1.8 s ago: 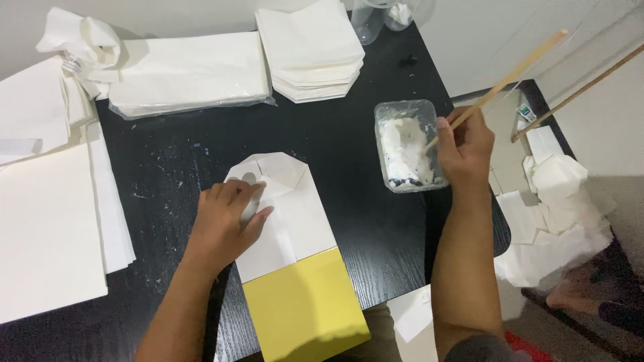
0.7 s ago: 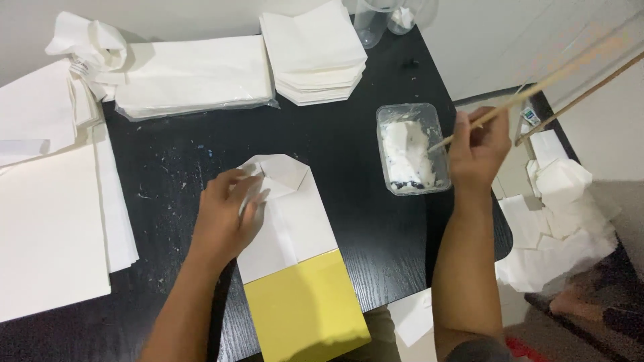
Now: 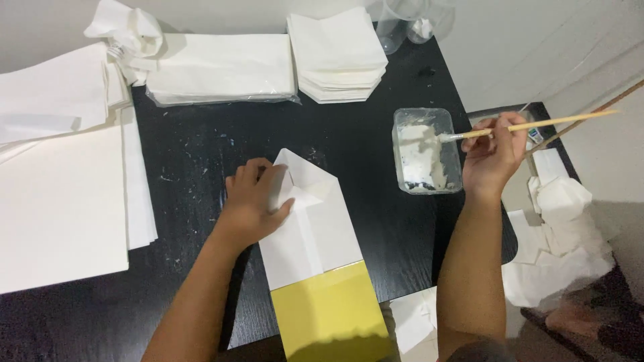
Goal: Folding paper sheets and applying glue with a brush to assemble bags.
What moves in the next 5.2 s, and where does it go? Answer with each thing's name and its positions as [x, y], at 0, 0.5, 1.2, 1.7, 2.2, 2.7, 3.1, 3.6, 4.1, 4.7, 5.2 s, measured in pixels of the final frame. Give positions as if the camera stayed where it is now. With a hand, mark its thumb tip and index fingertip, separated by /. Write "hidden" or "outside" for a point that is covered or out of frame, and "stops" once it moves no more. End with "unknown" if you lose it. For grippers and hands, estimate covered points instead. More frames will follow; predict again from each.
wooden glue brush: [525, 126] [411, 110] [347, 133] [356, 128] [351, 135] [347, 141] [349, 144] [349, 147] [359, 141] [355, 152] [366, 139]
white folded paper bag: [306, 221] [298, 218] [296, 211] stops
left hand: [286, 204]/[283, 168] [307, 212]/[300, 177] [312, 213]/[302, 174] stops
right hand: [506, 120]/[505, 118] [357, 122]/[373, 107] [295, 156]/[304, 144] [303, 146]/[312, 134] [298, 156]/[305, 145] [293, 159]/[297, 149] [293, 158]/[296, 149] [293, 156]/[296, 147] [303, 149]/[308, 139] [302, 151]/[302, 144] [305, 148]/[308, 138]

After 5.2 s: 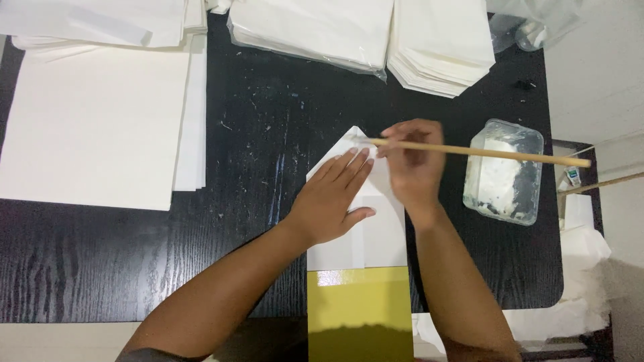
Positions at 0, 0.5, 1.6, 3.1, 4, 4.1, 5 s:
wooden glue brush: [470, 151] [480, 127] [483, 133] [476, 173] [540, 198] [567, 223] [505, 181]
white folded paper bag: [356, 202] [357, 202] [357, 203] [359, 204] [369, 219] stops
left hand: [376, 210]/[370, 163] [376, 211]/[369, 160] [376, 211]/[367, 162] [376, 212]/[368, 161] [379, 217]/[377, 165] [380, 216]/[376, 165] [367, 203]/[373, 183]
right hand: [390, 139]/[401, 131] [404, 130]/[412, 122] [410, 135]/[413, 127] [405, 156]/[404, 153] [507, 205]/[512, 170] [559, 221]/[560, 193] [505, 174]/[510, 153]

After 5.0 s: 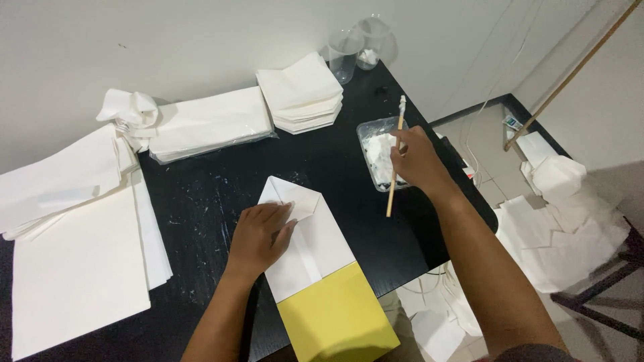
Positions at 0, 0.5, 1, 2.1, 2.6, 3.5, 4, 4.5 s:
white folded paper bag: [303, 239] [297, 235] [296, 234] [276, 251] [279, 252] [284, 250] [285, 244] [281, 242]
yellow cardboard template: [324, 299] [324, 299] [324, 299] [317, 314] [316, 312] [319, 309] [315, 308] [313, 305]
left hand: [292, 224]/[293, 208] [283, 215]/[281, 197] [278, 214]/[250, 189] [252, 210]/[239, 179] [255, 220]/[253, 190] [266, 223]/[252, 185] [241, 203]/[249, 191] [263, 211]/[250, 185]
right hand: [394, 151]/[392, 135] [387, 149]/[383, 131] [296, 190]/[308, 184] [266, 222]/[277, 209] [270, 219]/[279, 206] [274, 214]/[282, 201] [276, 198]/[286, 196] [271, 207]/[283, 197]

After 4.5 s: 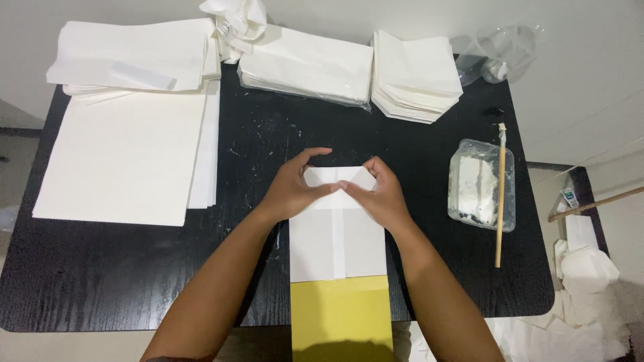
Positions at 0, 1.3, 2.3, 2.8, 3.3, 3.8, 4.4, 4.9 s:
white folded paper bag: [337, 223] [334, 220] [340, 211] [340, 209] [337, 230] [458, 179] [426, 278] [419, 252]
yellow cardboard template: [339, 296] [337, 293] [336, 285] [336, 283] [329, 304] [320, 187] [259, 282] [265, 257]
left hand: [337, 187]/[329, 152] [332, 185]/[327, 146] [332, 209]/[330, 150] [333, 194]/[328, 149] [331, 180]/[327, 174] [197, 189]/[212, 141] [144, 315]/[133, 280] [156, 281]/[145, 260]
right hand: [340, 184]/[356, 178] [341, 184]/[358, 177] [372, 162]/[373, 167] [365, 173]/[368, 164] [351, 183]/[355, 168] [552, 187]/[565, 181] [540, 298]/[546, 298] [522, 261]/[512, 256]

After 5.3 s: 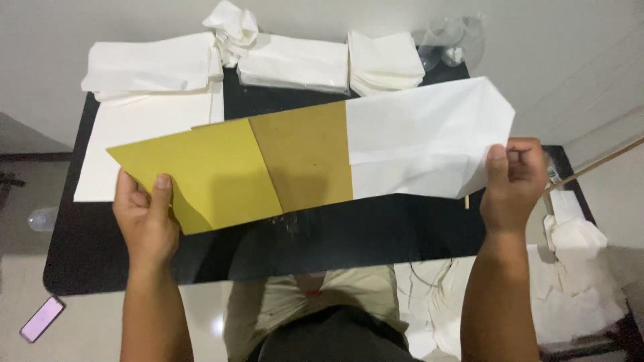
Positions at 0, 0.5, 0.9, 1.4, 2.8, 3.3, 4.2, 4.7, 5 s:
white folded paper bag: [429, 141] [411, 42] [391, 53] [376, 58] stops
yellow cardboard template: [257, 168] [266, 187] [310, 198] stops
white paper sheet: [141, 121] [141, 121] [141, 121] [141, 121] [141, 121] [129, 139] [121, 136] stops
left hand: [164, 181]/[154, 160] [221, 232]/[206, 218] [264, 254]/[254, 227] [257, 242]/[256, 225] [174, 185]/[175, 167] [166, 176]/[164, 148] [162, 154]/[148, 137] [163, 155]/[155, 137] [148, 149]/[138, 128]
right hand: [495, 151]/[501, 151] [452, 92]/[455, 69] [391, 79]/[411, 65] [386, 60]/[389, 52] [378, 218]/[381, 225] unknown

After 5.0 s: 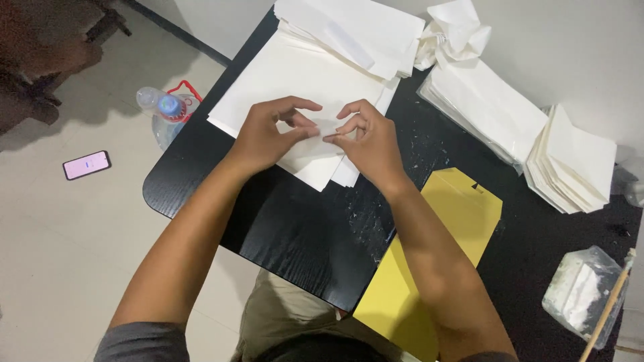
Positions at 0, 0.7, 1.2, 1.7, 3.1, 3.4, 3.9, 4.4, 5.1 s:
yellow cardboard template: [411, 269] [411, 269] [411, 269] [411, 269] [411, 269] [411, 269] [403, 291] [375, 257] [403, 253]
white paper sheet: [299, 99] [298, 91] [283, 125] [378, 327] [466, 226] [459, 222] [451, 219] [452, 220] [457, 228]
left hand: [314, 133]/[319, 107] [301, 124]/[307, 128] [278, 169]/[286, 176] outside [453, 150]/[446, 156] [404, 130]/[433, 149] [440, 165]/[444, 156] [399, 131]/[399, 131] [432, 141]/[428, 150]
right hand: [331, 137]/[340, 119] [374, 99]/[351, 94] [409, 150]/[392, 147] [393, 306]/[440, 263] [493, 244]/[506, 223] [499, 242]/[497, 222] [498, 242]/[499, 221] [497, 242]/[500, 223] [491, 241]/[499, 221]

